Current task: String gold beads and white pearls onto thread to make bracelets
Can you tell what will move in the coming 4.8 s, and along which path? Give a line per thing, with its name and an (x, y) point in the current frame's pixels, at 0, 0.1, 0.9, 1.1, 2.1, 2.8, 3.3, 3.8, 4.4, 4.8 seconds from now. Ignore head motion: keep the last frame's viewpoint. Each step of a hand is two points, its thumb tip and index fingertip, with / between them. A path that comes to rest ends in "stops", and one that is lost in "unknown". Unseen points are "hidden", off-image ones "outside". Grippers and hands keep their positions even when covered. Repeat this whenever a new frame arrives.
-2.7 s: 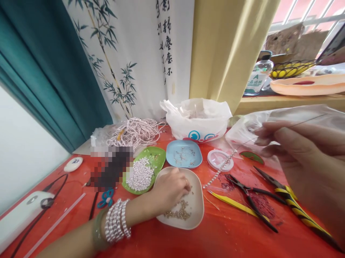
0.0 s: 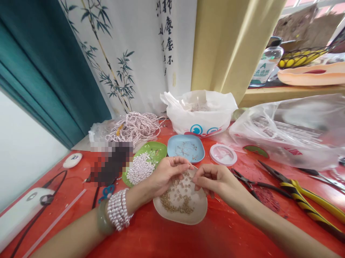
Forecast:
strand of white pearls and gold beads: (203, 183) (203, 184) (223, 185) (219, 198) (208, 158) (212, 186) (171, 181) (174, 176) (181, 210) (174, 205)
left hand: (192, 166)/(190, 166) (192, 167)/(190, 166) (211, 152)/(210, 153) (217, 134)/(214, 134) (217, 117)/(224, 119) (229, 121)/(237, 125) (160, 127)/(158, 129) (165, 133)/(161, 137) (164, 133)/(159, 137) (159, 139)/(153, 146)
right hand: (195, 181)/(197, 185) (195, 180)/(196, 184) (209, 164)/(205, 166) (219, 161)/(214, 165) unknown

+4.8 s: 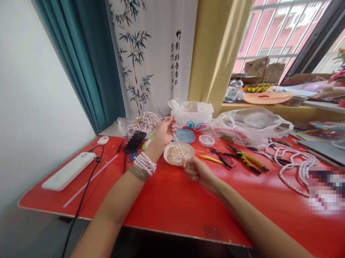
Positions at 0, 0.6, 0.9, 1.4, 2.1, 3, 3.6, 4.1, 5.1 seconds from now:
strand of white pearls and gold beads: (179, 147) (181, 149) (180, 147) (180, 146) (180, 138) (191, 144) (182, 141) (176, 135) (178, 137)
left hand: (173, 118)/(172, 119) (171, 119)/(171, 119) (171, 118)/(170, 119) (170, 119)/(169, 119) (170, 117)/(169, 116) (201, 132)/(201, 133) (175, 117)/(173, 118) (166, 114)/(164, 114) (166, 117)/(166, 114)
right hand: (184, 157)/(182, 165) (185, 157)/(181, 161) (184, 158)/(180, 163) (183, 159)/(178, 160) (186, 157)/(181, 161) (199, 120)/(198, 125) (190, 144)/(182, 151) (185, 154)/(179, 156) (185, 151)/(180, 154)

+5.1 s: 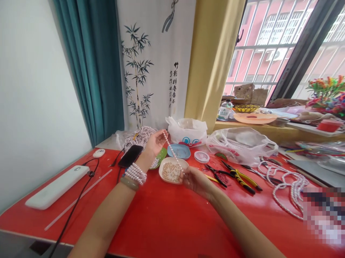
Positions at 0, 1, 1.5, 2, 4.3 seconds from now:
strand of white pearls and gold beads: (174, 153) (175, 149) (175, 150) (176, 150) (184, 152)
left hand: (163, 132)/(164, 130) (162, 128)/(162, 128) (162, 132)/(161, 132) (164, 133)/(163, 133) (174, 137)/(172, 136)
right hand: (180, 167)/(176, 170) (183, 163)/(178, 165) (185, 161)/(180, 162) (185, 160)/(180, 160) (188, 158)/(183, 156)

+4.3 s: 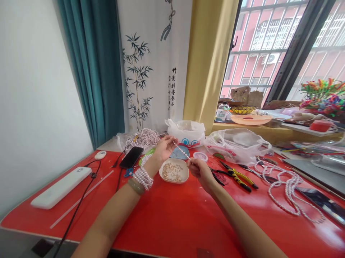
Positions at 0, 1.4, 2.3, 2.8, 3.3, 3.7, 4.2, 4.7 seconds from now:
strand of white pearls and gold beads: (183, 152) (186, 158) (190, 181) (191, 183) (187, 180) (189, 183) (191, 185) (192, 186)
left hand: (173, 138)/(171, 137) (179, 141)/(177, 141) (182, 145)/(179, 145) (183, 148)/(182, 147) (185, 149)/(182, 148) (184, 145)/(187, 146) (186, 151)/(184, 151) (187, 152)/(186, 152)

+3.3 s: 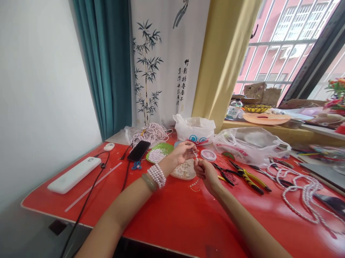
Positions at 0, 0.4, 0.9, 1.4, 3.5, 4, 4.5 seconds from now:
strand of white pearls and gold beads: (197, 178) (198, 180) (200, 183) (201, 185) (204, 186) stops
left hand: (195, 146)/(192, 145) (194, 142)/(197, 143) (196, 149)/(195, 148) (197, 150)/(197, 149) (199, 152)/(199, 151) (200, 151)/(198, 152) (203, 161)/(201, 157)

